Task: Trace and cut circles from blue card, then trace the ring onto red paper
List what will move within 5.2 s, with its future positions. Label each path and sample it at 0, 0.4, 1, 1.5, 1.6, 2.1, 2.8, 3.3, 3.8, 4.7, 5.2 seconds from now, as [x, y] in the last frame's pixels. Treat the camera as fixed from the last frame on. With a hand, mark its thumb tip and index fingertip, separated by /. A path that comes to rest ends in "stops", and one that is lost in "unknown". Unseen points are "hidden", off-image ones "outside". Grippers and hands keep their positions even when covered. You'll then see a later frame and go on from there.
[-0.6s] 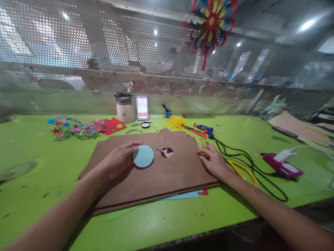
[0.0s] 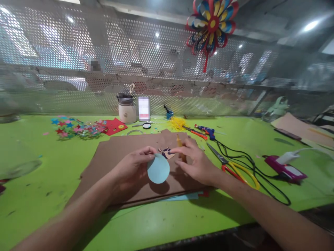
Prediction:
light blue card circle: [159, 169] [164, 170] [170, 166] [169, 171] [169, 171] [163, 174] [162, 182] [162, 184] [161, 180] [147, 172] [147, 172]
yellow pencil: [181, 149] [174, 148] [183, 157] [183, 165] [184, 165] [205, 143] [190, 145] [119, 122] [123, 118] [154, 143] [157, 146]
red paper with star cutouts: [114, 126] [114, 126] [114, 126] [114, 126] [114, 126] [114, 126] [114, 126] [114, 126] [114, 126] [110, 124] [110, 112]
right hand: [179, 160]/[170, 154] [173, 169]/[169, 169] [178, 164]/[179, 164] [176, 168]/[179, 167] [175, 168]/[179, 167] [198, 147]/[197, 148] [190, 146]/[187, 145] [115, 125]/[118, 122] [121, 124]/[123, 121] [152, 149]/[155, 151] [156, 152]/[157, 153]

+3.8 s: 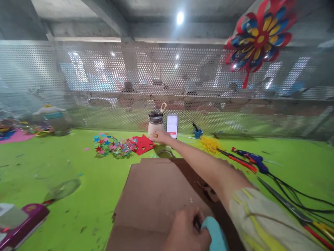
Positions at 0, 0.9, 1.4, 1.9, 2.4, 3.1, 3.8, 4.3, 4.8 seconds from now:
light blue card circle: [214, 234] [195, 217] stops
yellow pencil: [154, 135] [193, 169] [196, 175] [226, 179] [273, 187] [260, 195] [244, 214] [248, 207] [260, 185]
red paper with star cutouts: [144, 144] [142, 140] [143, 128] [144, 117] [242, 213] [214, 203] [215, 209] [215, 211] [218, 212]
small yellow round cap: hidden hidden hidden hidden hidden hidden [239, 218] [238, 216] [242, 186]
left hand: [202, 238]/[202, 230] [167, 152]/[163, 148] unknown
right hand: [153, 141]/[154, 137] [191, 178]/[195, 181] [196, 182]/[198, 184] unknown

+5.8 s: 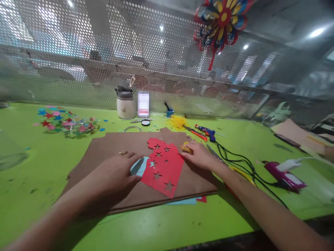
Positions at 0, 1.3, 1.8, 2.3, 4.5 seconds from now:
light blue card circle: [139, 167] [115, 157] stops
yellow pencil: [187, 149] [195, 157] [198, 173] [194, 177] [182, 171]
red paper with star cutouts: [164, 166] [160, 169] [169, 172] [171, 170] [174, 167]
left hand: [138, 173]/[146, 160] [113, 151]/[115, 144] [152, 180]/[154, 164] [159, 188]/[157, 169] [141, 129]/[138, 126]
right hand: [183, 154]/[184, 152] [182, 165]/[189, 164] [187, 179]/[195, 182] [188, 192]/[192, 184] [184, 176]/[177, 174]

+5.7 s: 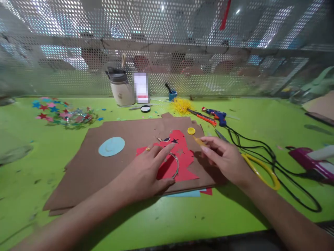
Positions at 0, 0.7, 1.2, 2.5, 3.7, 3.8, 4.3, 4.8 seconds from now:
yellow pencil: [201, 144] [183, 167] [182, 168] [191, 152] [193, 144] [192, 145] [193, 147] [189, 157]
silver metal ring: [167, 167] [168, 164] [165, 167] [164, 167] [162, 169] [162, 169] [156, 164] [167, 166]
left hand: [172, 178]/[173, 145] [174, 180]/[169, 144] [164, 180]/[166, 150] [163, 178]/[166, 151] [162, 179]/[165, 151] [163, 179]/[166, 151] [158, 174]/[150, 141] [171, 173]/[157, 141]
right hand: [201, 148]/[197, 142] [187, 173]/[177, 159] [187, 173]/[177, 158] [195, 156]/[187, 151] [185, 146]/[181, 143] [184, 147]/[180, 144] [187, 149]/[182, 146] [179, 164]/[175, 156]

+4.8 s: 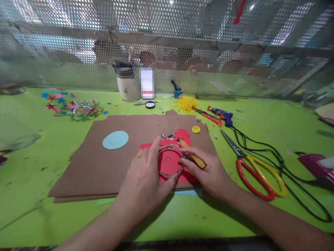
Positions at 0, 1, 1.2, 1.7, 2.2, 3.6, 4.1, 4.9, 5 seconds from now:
yellow pencil: [193, 155] [176, 142] [176, 142] [181, 145] stops
left hand: [173, 169]/[161, 137] [153, 173]/[155, 163] [155, 173]/[157, 159] [154, 175]/[158, 161] [152, 176]/[159, 160] [165, 176]/[167, 143] [165, 178]/[166, 144] [166, 177]/[170, 150] [165, 177]/[169, 151]
right hand: [183, 161]/[178, 153] [176, 155]/[167, 153] [175, 154]/[169, 152] [182, 159]/[173, 155] [182, 161]/[174, 158] [182, 160]/[174, 157] [182, 161]/[174, 155] [181, 161]/[175, 158] [181, 161]/[175, 159]

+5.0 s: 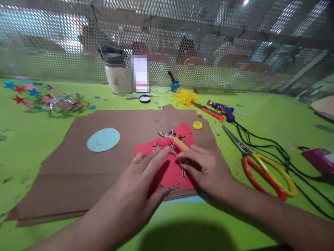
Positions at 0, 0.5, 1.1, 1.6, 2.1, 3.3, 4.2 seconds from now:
yellow pencil: [181, 144] [181, 149] [180, 149] [189, 146] [191, 168] [183, 136] [220, 165]
silver metal ring: [169, 170] [167, 170] [166, 172] [168, 171] [158, 182] [134, 144] [179, 205]
stack of brown paper sheets: [131, 152] [131, 152] [131, 152] [131, 152] [131, 152] [138, 128] [143, 126]
left hand: [164, 183]/[169, 152] [155, 183]/[167, 165] [157, 187]/[162, 184] [166, 194]/[163, 194] [145, 196]/[152, 204] [132, 157]/[133, 155] [169, 236]/[170, 215]
right hand: [183, 163]/[176, 161] [184, 163]/[175, 163] [185, 164]/[175, 165] [183, 158]/[178, 156] [194, 207]/[196, 189] [188, 147]/[185, 147] [214, 174]/[201, 161]

